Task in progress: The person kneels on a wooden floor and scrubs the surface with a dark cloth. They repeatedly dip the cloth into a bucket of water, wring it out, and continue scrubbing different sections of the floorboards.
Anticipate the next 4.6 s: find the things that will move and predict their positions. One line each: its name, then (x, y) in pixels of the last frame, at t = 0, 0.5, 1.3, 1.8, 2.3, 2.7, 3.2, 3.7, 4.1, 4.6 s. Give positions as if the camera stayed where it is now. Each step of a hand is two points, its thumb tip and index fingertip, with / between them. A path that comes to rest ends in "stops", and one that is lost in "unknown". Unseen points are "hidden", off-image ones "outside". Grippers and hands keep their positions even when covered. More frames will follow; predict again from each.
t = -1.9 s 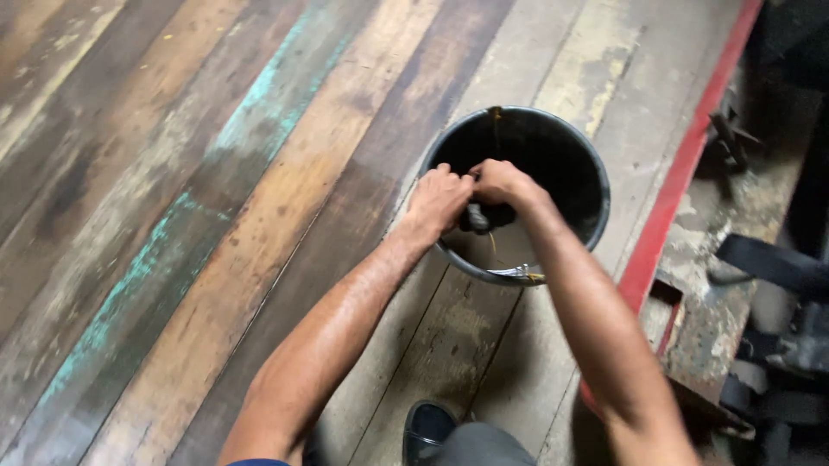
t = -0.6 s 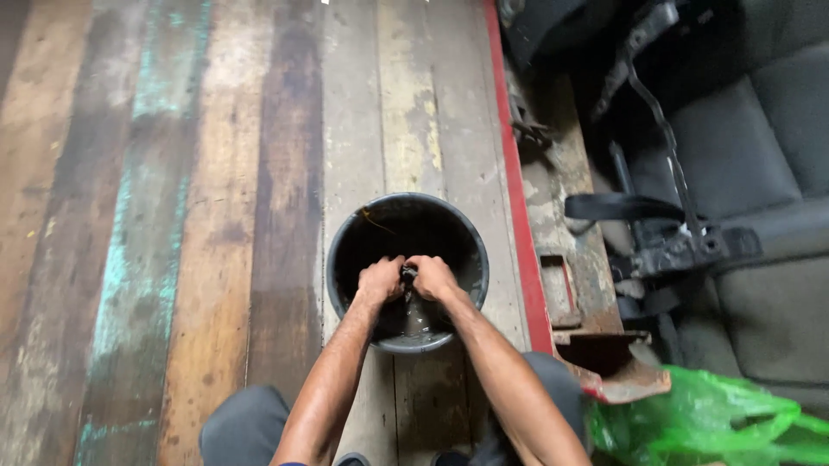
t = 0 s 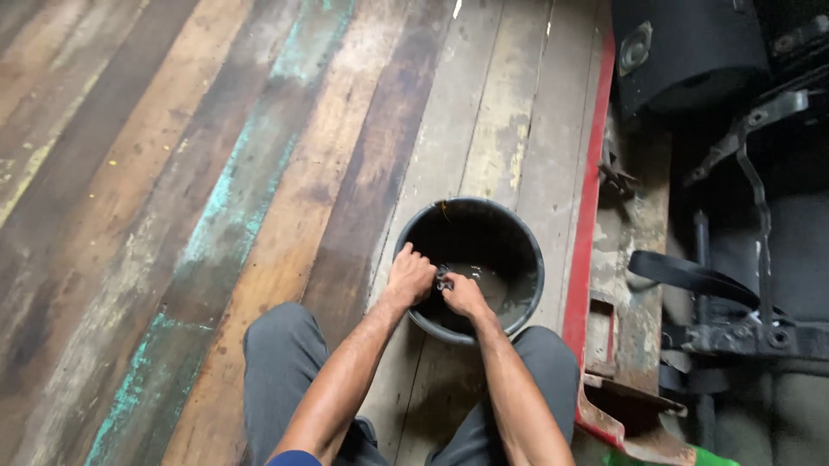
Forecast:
dark grey checked cloth: (442, 281) (436, 298) (442, 298) (443, 291) (445, 293) (441, 292) (450, 267) (457, 256) (468, 255) (463, 265)
left hand: (428, 277)/(426, 279) (424, 279)/(420, 279) (432, 294)/(429, 289) (437, 264)/(439, 252) (430, 293)/(430, 292) (426, 288)/(426, 291) (438, 253)/(443, 243) (455, 250)/(464, 240) (476, 252)/(486, 245) (442, 293)/(448, 241)
right hand: (443, 289)/(437, 280) (440, 301)/(436, 295) (445, 296)/(442, 290) (439, 295)/(441, 288) (457, 291)/(461, 277) (446, 304)/(441, 285) (462, 282)/(461, 274) (458, 279)/(458, 259) (436, 280)/(451, 271) (469, 269)/(470, 250)

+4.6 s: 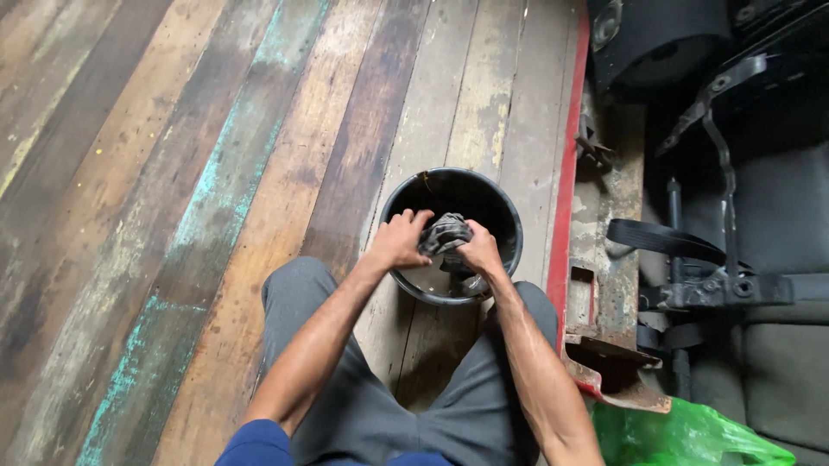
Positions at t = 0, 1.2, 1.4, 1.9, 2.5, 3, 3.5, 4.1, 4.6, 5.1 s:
left hand: (428, 263)/(432, 214) (451, 240)/(424, 195) (418, 264)/(453, 220) (429, 244)/(438, 236) (440, 242)/(430, 243) (431, 252)/(436, 229) (448, 232)/(456, 215) (438, 259)/(436, 256) (438, 237)/(450, 209) (451, 223)/(461, 222)
right hand: (454, 242)/(454, 224) (438, 251)/(441, 231) (439, 259)/(445, 242) (439, 263)/(443, 250) (457, 243)/(451, 236) (446, 249)/(445, 243) (446, 249)/(445, 250) (452, 249)/(454, 243) (460, 239)/(458, 230) (447, 257)/(453, 259)

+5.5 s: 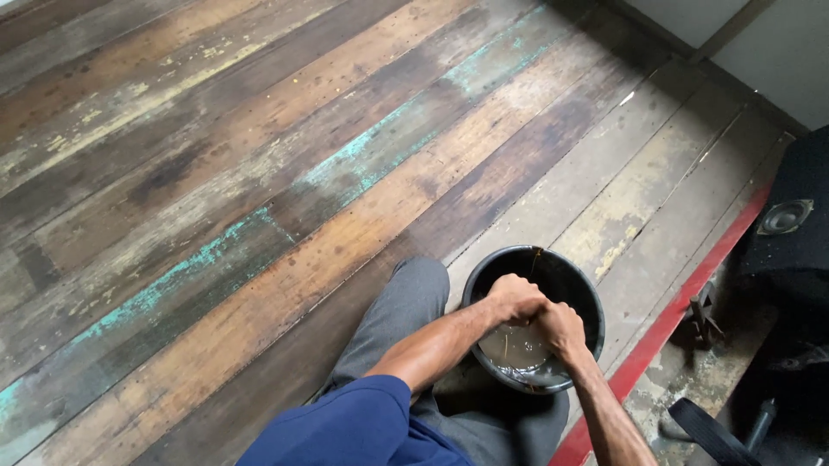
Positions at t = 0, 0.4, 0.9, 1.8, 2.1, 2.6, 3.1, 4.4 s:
dark grey checked cloth: (538, 312) (527, 304) (523, 299) (529, 247) (495, 230) (341, 251) (324, 273) (270, 294)
left hand: (526, 316)/(527, 311) (517, 317)/(514, 318) (514, 311)/(513, 309) (535, 266)/(521, 249) (508, 235)/(493, 213) (346, 264)/(326, 234) (254, 340)/(256, 327) (162, 418)/(162, 404)
right hand: (541, 317)/(540, 320) (530, 304)/(534, 301) (530, 295)/(530, 290) (543, 261)/(545, 250) (513, 226)/(512, 222) (343, 237)/(326, 241) (328, 277)/(328, 268) (282, 311)/(265, 290)

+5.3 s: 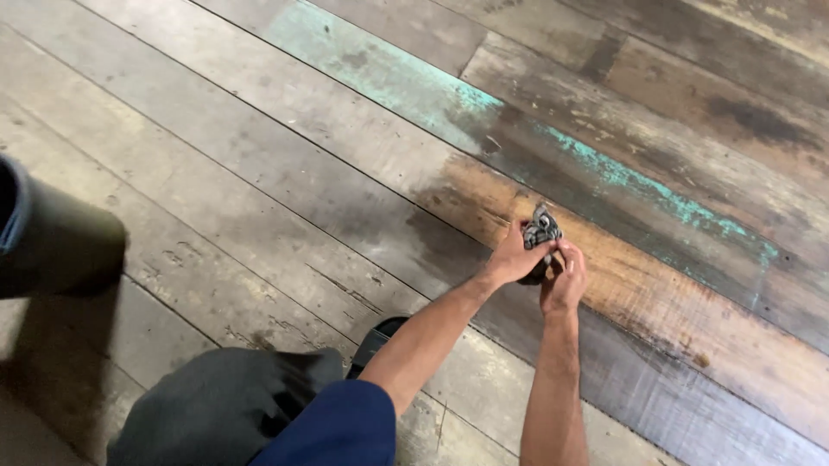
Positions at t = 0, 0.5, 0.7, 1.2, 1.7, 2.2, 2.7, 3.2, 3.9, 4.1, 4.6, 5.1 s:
dark grey checked cloth: (540, 236) (543, 231) (551, 248) (413, 209) (467, 229) (279, 160) (413, 244) (334, 150) (446, 224) (371, 199) (423, 159) (501, 222)
left hand: (559, 244)/(536, 226) (540, 247)/(541, 218) (561, 242)/(547, 239) (415, 218)/(409, 209) (453, 247)/(473, 230) (287, 178)/(289, 154) (404, 258)/(416, 248) (339, 172)/(339, 148) (393, 216)/(401, 204) (353, 182)/(358, 174) (416, 154)/(413, 141) (341, 114)/(337, 127)
right hand: (566, 246)/(563, 241) (549, 237)/(547, 234) (558, 263)/(557, 264) (485, 253)/(488, 250) (502, 236)/(502, 232) (446, 217)/(445, 212) (466, 204)/(464, 201) (398, 189)/(401, 189) (433, 234)/(452, 224) (366, 206)/(378, 187) (447, 136)/(417, 137) (486, 225)/(512, 235)

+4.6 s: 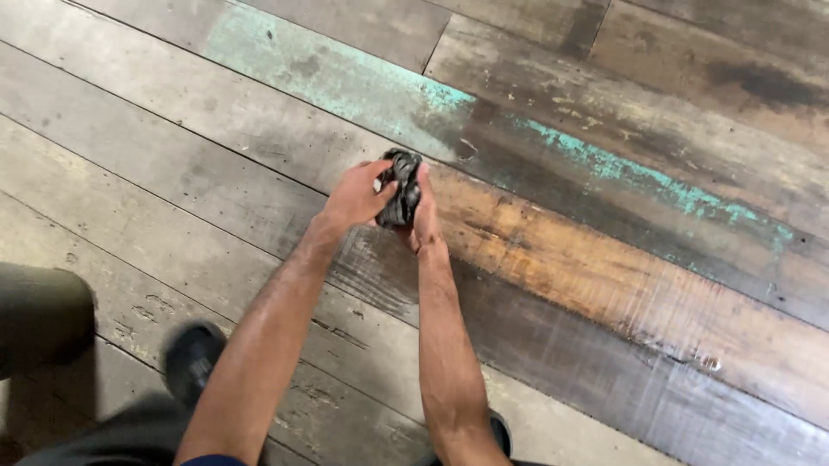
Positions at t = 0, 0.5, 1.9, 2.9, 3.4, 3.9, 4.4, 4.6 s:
dark grey checked cloth: (400, 185) (497, 234) (295, 219) (434, 272) (203, 167) (360, 221) (306, 175) (391, 201)
left hand: (392, 178)/(388, 161) (303, 140)/(300, 153) (183, 133)/(193, 134) (298, 219)/(310, 211) (156, 146)/(163, 141) (244, 173)/(250, 171) (222, 136)/(230, 131) (270, 149)/(279, 143)
right hand: (422, 162)/(389, 163) (480, 239)/(510, 248) (270, 224)/(295, 219) (409, 271)/(450, 274) (197, 184)/(207, 173) (349, 231)/(354, 246) (300, 168)/(331, 171) (377, 229)/(411, 199)

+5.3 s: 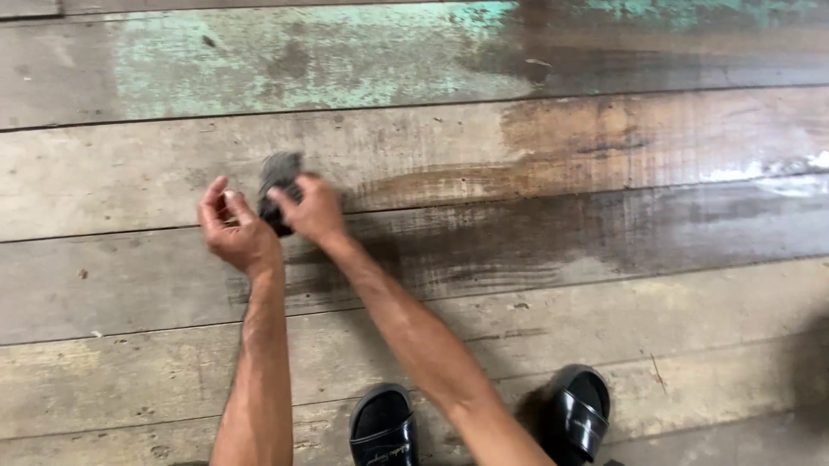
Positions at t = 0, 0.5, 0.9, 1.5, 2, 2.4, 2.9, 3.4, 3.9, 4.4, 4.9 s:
dark grey checked cloth: (281, 189) (513, 119) (285, 166) hidden hidden hidden hidden hidden hidden hidden hidden
left hand: (227, 193)/(222, 178) (321, 192)/(323, 181) (246, 163)/(237, 148) unknown
right hand: (265, 190)/(287, 197) (488, 122)/(505, 112) (274, 166)/(289, 161) unknown

